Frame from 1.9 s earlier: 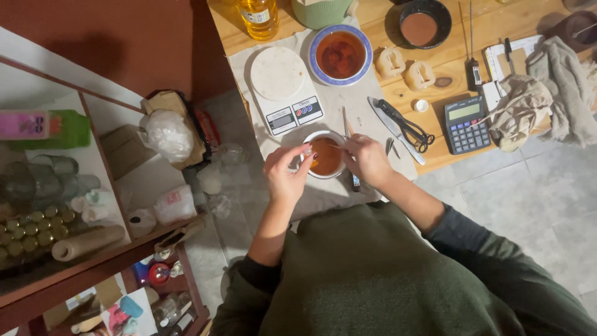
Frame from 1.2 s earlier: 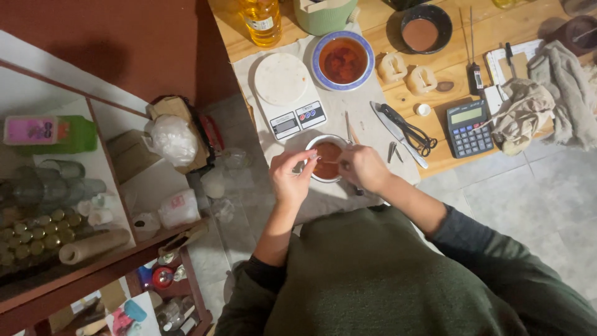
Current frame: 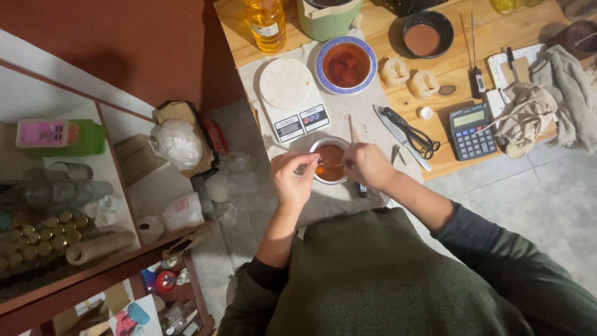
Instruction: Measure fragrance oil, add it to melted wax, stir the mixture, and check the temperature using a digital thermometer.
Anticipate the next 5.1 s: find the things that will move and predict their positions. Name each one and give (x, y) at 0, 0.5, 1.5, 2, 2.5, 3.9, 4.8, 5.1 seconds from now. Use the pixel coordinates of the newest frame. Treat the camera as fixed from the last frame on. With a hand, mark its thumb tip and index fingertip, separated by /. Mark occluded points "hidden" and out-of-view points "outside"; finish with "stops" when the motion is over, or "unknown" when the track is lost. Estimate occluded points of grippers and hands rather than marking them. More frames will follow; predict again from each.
wooden stirring stick: (334, 165) (332, 160) (338, 153) hidden hidden (341, 166) (341, 159) (350, 161)
left hand: (317, 159)/(314, 156) (318, 158)/(316, 154) (325, 161)/(320, 158) (324, 162)/(319, 154) (321, 163)/(318, 158) (292, 151)/(287, 147) (312, 177)/(316, 178) (315, 185)/(316, 183)
right hand: (348, 163)/(345, 159) (348, 160)/(348, 157) (349, 158)/(349, 155) (348, 159)/(344, 154) (349, 160)/(349, 157) (350, 170)/(350, 166) (352, 169)/(351, 166) (357, 180)/(357, 176)

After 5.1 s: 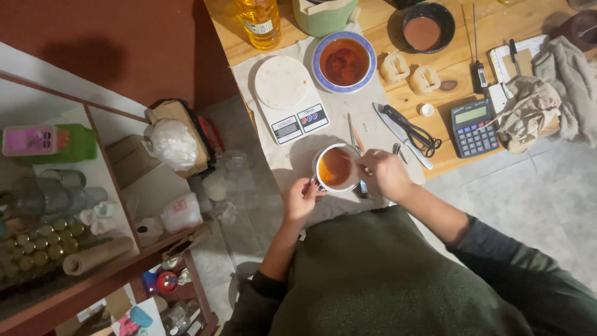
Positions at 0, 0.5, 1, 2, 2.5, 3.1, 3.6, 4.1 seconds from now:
wooden stirring stick: (351, 160) (345, 174) (351, 170) (348, 186) (339, 173) (339, 170) (339, 167) hidden
left hand: (315, 183)/(316, 181) (320, 185)/(320, 184) (322, 185)/(321, 184) (322, 186)/(322, 185) (314, 188)/(319, 187) (329, 187)/(330, 169) (334, 176)/(334, 172) (344, 180)/(344, 174)
right hand: (359, 178)/(358, 174) (360, 180)/(358, 175) (361, 188)/(362, 185) (361, 190)/(360, 187) (344, 186)/(342, 181) (340, 182)/(339, 173) (434, 165)/(440, 150) (492, 126)/(497, 111)

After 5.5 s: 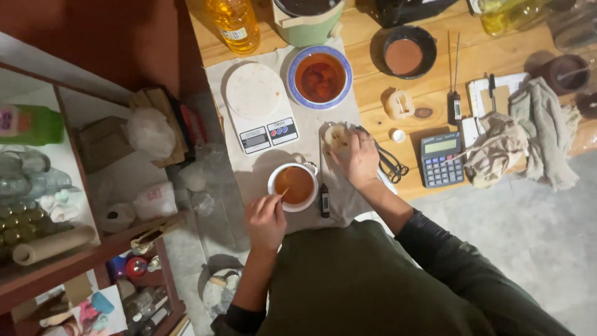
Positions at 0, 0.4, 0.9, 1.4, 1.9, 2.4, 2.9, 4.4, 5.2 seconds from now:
white enamel pot: (293, 186) (293, 186) (293, 186) (293, 186) (293, 186) (293, 186) (282, 180) (297, 191) (208, 177)
wooden stirring stick: (284, 193) (284, 195) (281, 183) (277, 185) (280, 188) (283, 191) (286, 194) (289, 196) (219, 174)
black scissors: (388, 162) (388, 162) (378, 144) (386, 144) (407, 137) stops
silver knife: (385, 179) (385, 179) (363, 146) (376, 145) (397, 138) stops
left hand: (279, 200)/(278, 195) (276, 200)/(277, 195) (275, 189)/(276, 186) (271, 193)/(272, 188) (287, 194)/(288, 190) (259, 203)/(259, 199) (264, 198)/(272, 200) (271, 207)/(279, 215) (198, 212)/(204, 205)
right hand: (332, 154)/(349, 136) (323, 182)/(345, 171) (377, 159)/(391, 145) (383, 162)/(396, 147) (376, 166)/(389, 153) (303, 196)/(304, 191) (293, 198)/(286, 192) (315, 203)/(295, 188) (268, 126)/(295, 115)

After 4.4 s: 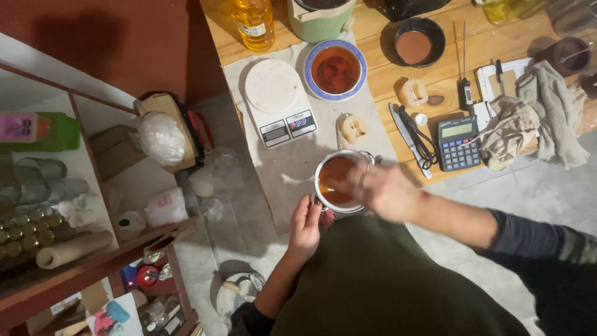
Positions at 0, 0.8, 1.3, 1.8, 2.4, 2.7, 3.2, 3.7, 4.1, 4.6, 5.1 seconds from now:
white enamel pot: (343, 181) (252, 173) hidden hidden (299, 174) (299, 173) (244, 169) (210, 134) (193, 110) (202, 92) (221, 96)
wooden stirring stick: (341, 185) (256, 172) hidden hidden (284, 177) (286, 177) (249, 173) (223, 146) (208, 128) (215, 113) (233, 111)
beige candle mold: (353, 129) (353, 129) (353, 129) (353, 129) (353, 129) (353, 129) (353, 129) (353, 129) (363, 99) (337, 98) (285, 101)
beige candle mold: (413, 92) (413, 92) (413, 92) (413, 92) (413, 92) (426, 87) (421, 74) (281, 76) (274, 75) stops
white digital kitchen scale: (279, 103) (290, 101) (279, 100) (537, 68) (539, 62) stops
left hand: (316, 200)/(323, 207) (239, 211)/(244, 204) unknown
right hand: (367, 190)/(349, 176) (300, 124)/(325, 111) (308, 114)/(323, 101) (580, 99)/(584, 84) (570, 89)/(584, 82) (437, 84)/(454, 72) (405, 76)/(423, 62) (265, 78)/(280, 62) (341, 88)/(365, 69) (326, 95)/(343, 83) (287, 83)/(299, 67)

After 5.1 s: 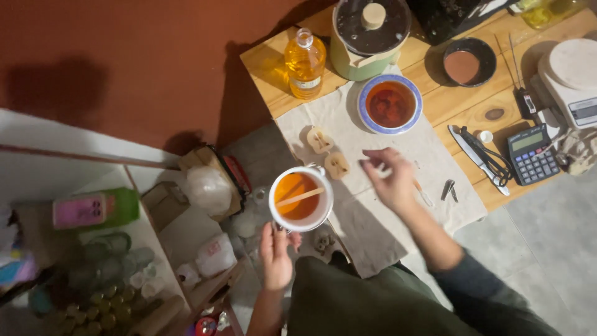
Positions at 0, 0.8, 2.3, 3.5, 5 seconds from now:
white enamel pot: (300, 199) (385, 222) (414, 232) (406, 226) (407, 229)
wooden stirring stick: (299, 197) (406, 212) (425, 234) (415, 235) (417, 263)
left hand: (278, 227)/(287, 224) (360, 251)/(367, 255) (382, 258)/(391, 262) (376, 252)/(386, 256) (378, 255)/(387, 258)
right hand: (355, 167)/(365, 150) (431, 229)/(425, 222) (452, 264)/(429, 249) (444, 262)/(423, 247) (440, 265)/(428, 255)

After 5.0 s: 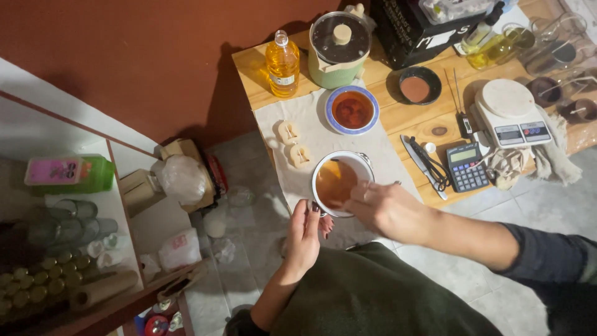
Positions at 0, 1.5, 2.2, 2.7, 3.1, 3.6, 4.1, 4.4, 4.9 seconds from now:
wooden stirring stick: (343, 203) (350, 170) (353, 177) (350, 192) (353, 195) (338, 190) (346, 176) (345, 175) (349, 193)
right hand: (362, 207)/(352, 195) (366, 188)/(362, 179) (366, 190)/(364, 185) (362, 201)/(358, 195) (359, 200)/(352, 193) (360, 197)/(348, 187) (367, 194)/(354, 185) (368, 195)/(352, 185) (363, 201)/(348, 191)

